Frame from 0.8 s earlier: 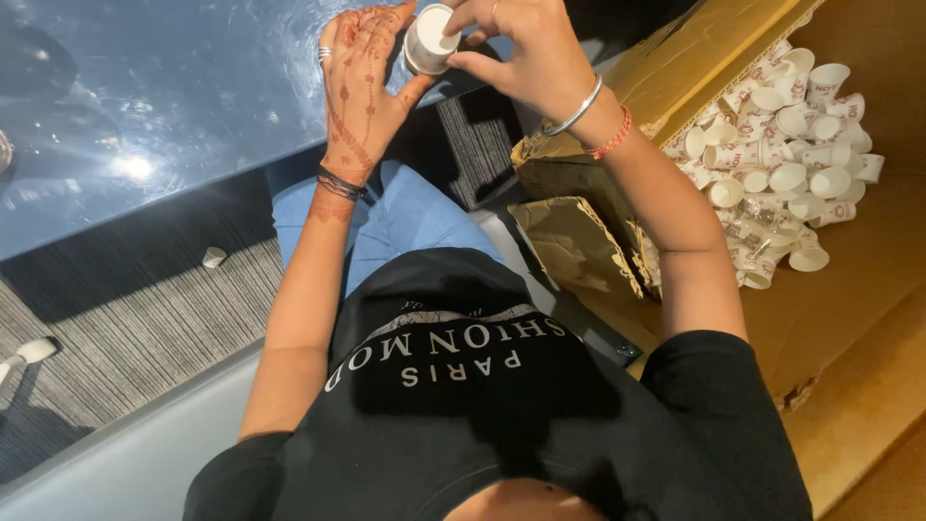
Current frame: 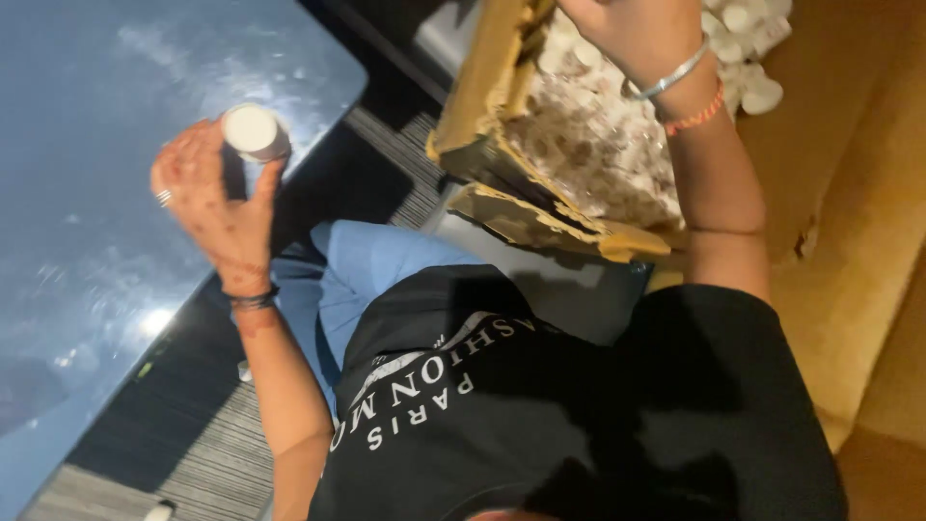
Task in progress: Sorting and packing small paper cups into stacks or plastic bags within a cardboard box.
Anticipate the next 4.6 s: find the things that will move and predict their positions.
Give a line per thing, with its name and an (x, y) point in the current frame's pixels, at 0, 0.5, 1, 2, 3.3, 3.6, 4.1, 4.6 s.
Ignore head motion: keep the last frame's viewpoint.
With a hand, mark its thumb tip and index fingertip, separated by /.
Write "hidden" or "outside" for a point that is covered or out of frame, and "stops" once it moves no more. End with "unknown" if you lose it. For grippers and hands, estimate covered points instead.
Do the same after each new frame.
small white paper cup: hidden hidden hidden hidden hidden hidden (424, 104) (267, 98)
left hand: (280, 164)/(227, 131) (290, 163)/(210, 108) (290, 142)/(195, 98) (324, 140)/(223, 83) (557, 198)/(573, 172) (525, 180)/(536, 159) (446, 156)/(395, 102) (308, 102)/(231, 83)

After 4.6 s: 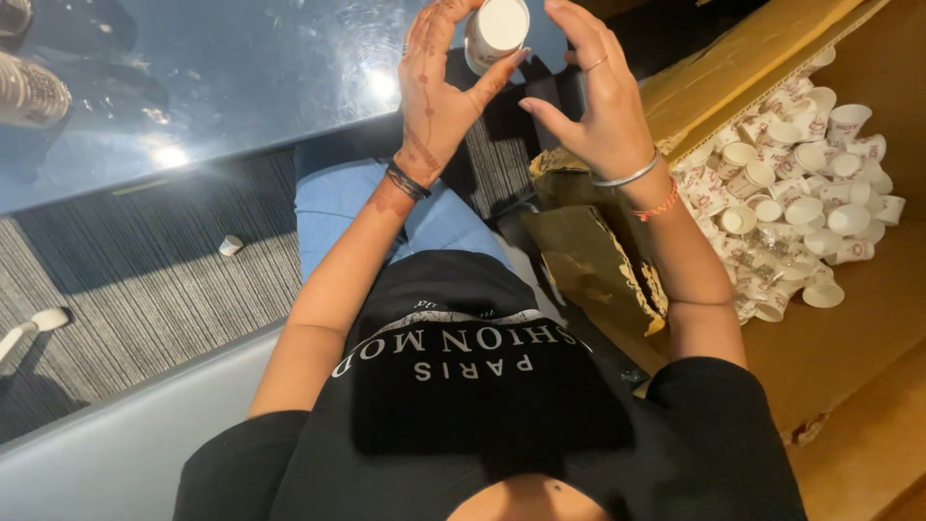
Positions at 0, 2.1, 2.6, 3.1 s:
small white paper cup: (498, 30) (470, 34) (470, 34) hidden
small white paper cup: hidden hidden (529, 57) (515, 27)
left hand: (517, 56)/(481, 1) (604, 181)/(614, 165) (537, 103)/(508, 33) (495, 93)/outside
right hand: (524, 106)/(557, 14) (753, 154)/(784, 131) (539, 89)/(562, 25) (511, 65)/(534, 5)

